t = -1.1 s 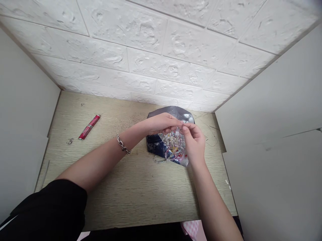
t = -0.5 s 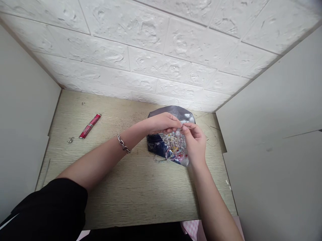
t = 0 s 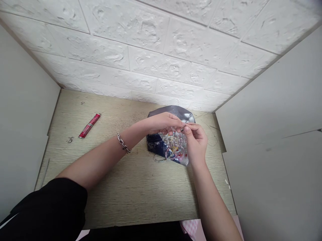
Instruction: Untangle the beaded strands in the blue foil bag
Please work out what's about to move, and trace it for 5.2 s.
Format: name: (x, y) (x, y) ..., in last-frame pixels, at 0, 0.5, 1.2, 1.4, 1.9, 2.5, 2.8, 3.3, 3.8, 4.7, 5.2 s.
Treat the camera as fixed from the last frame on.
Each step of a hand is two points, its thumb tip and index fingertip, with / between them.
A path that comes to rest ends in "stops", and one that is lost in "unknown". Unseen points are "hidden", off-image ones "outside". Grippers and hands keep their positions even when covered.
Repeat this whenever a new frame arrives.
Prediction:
thin clear beaded strand: (184, 127) (189, 127) (194, 129) (196, 127) (194, 127) (189, 126) (187, 125) (183, 120) (181, 116) (180, 120) (172, 113)
left hand: (186, 126)/(180, 131) (189, 125)/(191, 135) (202, 125)/(207, 139) (201, 124)/(204, 142) (195, 129)/(188, 147) (190, 128)/(187, 133) (188, 126)/(184, 129) (184, 118)/(181, 119) (182, 114)/(180, 116) (182, 118)/(175, 119) (173, 110)/(171, 112)
right hand: (186, 128)/(186, 129) (194, 125)/(192, 127) (201, 125)/(198, 128) (202, 124)/(199, 128) (200, 124)/(197, 127) (190, 127)/(189, 128) (190, 127)/(188, 130) (191, 141)/(183, 144) (186, 140)/(178, 132) (185, 139)/(175, 131) (184, 142)/(179, 146)

